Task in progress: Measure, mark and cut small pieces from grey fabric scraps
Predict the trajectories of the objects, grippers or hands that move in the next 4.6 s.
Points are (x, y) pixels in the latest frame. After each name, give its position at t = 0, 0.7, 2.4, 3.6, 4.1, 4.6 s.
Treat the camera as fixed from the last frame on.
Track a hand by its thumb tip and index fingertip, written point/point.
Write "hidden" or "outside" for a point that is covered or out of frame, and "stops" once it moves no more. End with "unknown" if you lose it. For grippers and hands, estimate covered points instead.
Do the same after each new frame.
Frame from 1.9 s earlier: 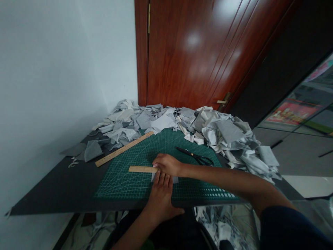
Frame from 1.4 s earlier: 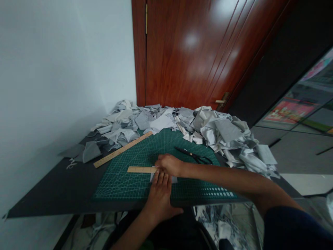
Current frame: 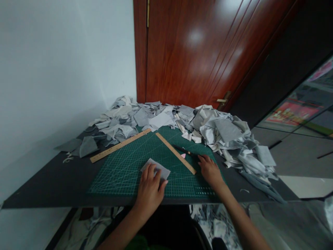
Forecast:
small grey fabric piece: (156, 170) (161, 174) (166, 183) stops
black scissors: (193, 154) (210, 179) (202, 238) (194, 229) stops
left hand: (164, 180)/(164, 173) (159, 178)/(165, 173) (171, 202)/(175, 180) stops
right hand: (202, 163)/(198, 157) (210, 193)/(214, 193) outside/(195, 241) (195, 244)/(188, 223) (194, 244)/(187, 224) (196, 245)/(189, 227)

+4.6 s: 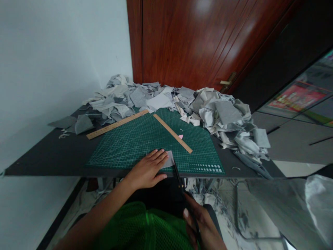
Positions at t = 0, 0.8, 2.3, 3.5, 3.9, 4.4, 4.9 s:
left hand: (166, 177)/(170, 157) (166, 177)/(170, 158) (164, 170)/(169, 157) (166, 172)/(169, 157) stops
right hand: (185, 207)/(181, 195) (184, 210)/(179, 195) (185, 200)/(181, 188) (181, 199)/(180, 186) stops

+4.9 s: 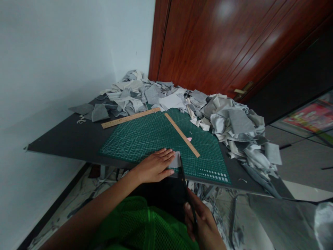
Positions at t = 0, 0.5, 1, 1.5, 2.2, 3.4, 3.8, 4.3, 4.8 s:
small grey fabric piece: (170, 160) (170, 160) (171, 160) (171, 159) (171, 159) (170, 156) stops
black scissors: (187, 192) (187, 192) (189, 187) (187, 187) (187, 187) (196, 190) (192, 195) (196, 208) (189, 201)
left hand: (173, 173)/(176, 157) (173, 173)/(176, 157) (173, 173)/(176, 156) (173, 173)/(177, 157) (173, 174)/(176, 157) (169, 168)/(170, 159) (171, 171)/(173, 160) (171, 172)/(171, 165) (169, 169)/(167, 169)
right hand: (187, 202)/(185, 188) (190, 202)/(186, 189) (191, 195)/(187, 183) (187, 194)/(186, 181) (185, 194)/(185, 182) (201, 203)/(196, 190) (201, 213)/(190, 196) (209, 231)/(193, 213) (198, 216)/(188, 203)

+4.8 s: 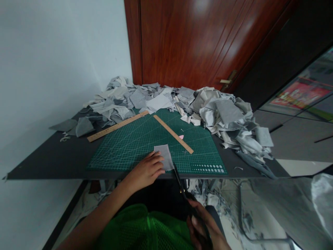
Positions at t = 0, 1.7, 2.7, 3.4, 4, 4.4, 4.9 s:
black scissors: (186, 201) (184, 200) (182, 193) stops
right hand: (194, 215)/(186, 203) (188, 218)/(185, 202) (185, 203)/(182, 192) (183, 204)/(182, 191) (182, 205)/(181, 192) (182, 205)/(181, 192) (184, 205)/(182, 194)

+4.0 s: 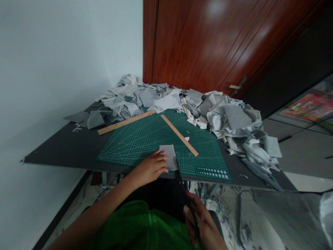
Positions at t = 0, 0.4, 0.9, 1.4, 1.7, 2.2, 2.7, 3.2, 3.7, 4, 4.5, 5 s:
right hand: (186, 205)/(184, 192) (186, 205)/(184, 192) (188, 206)/(185, 194) (188, 205)/(185, 193) (188, 202)/(184, 190) (183, 194)/(181, 183) (183, 194)/(182, 183) (182, 196)/(182, 184) stops

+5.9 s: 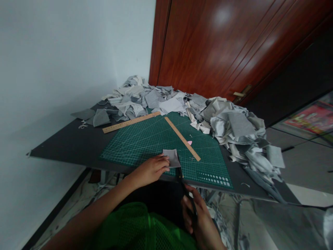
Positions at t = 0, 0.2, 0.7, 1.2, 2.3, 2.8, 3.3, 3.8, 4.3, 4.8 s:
right hand: (185, 195)/(184, 187) (185, 194)/(185, 185) (187, 191)/(187, 183) (187, 187)/(186, 180) (185, 190)/(185, 181) stops

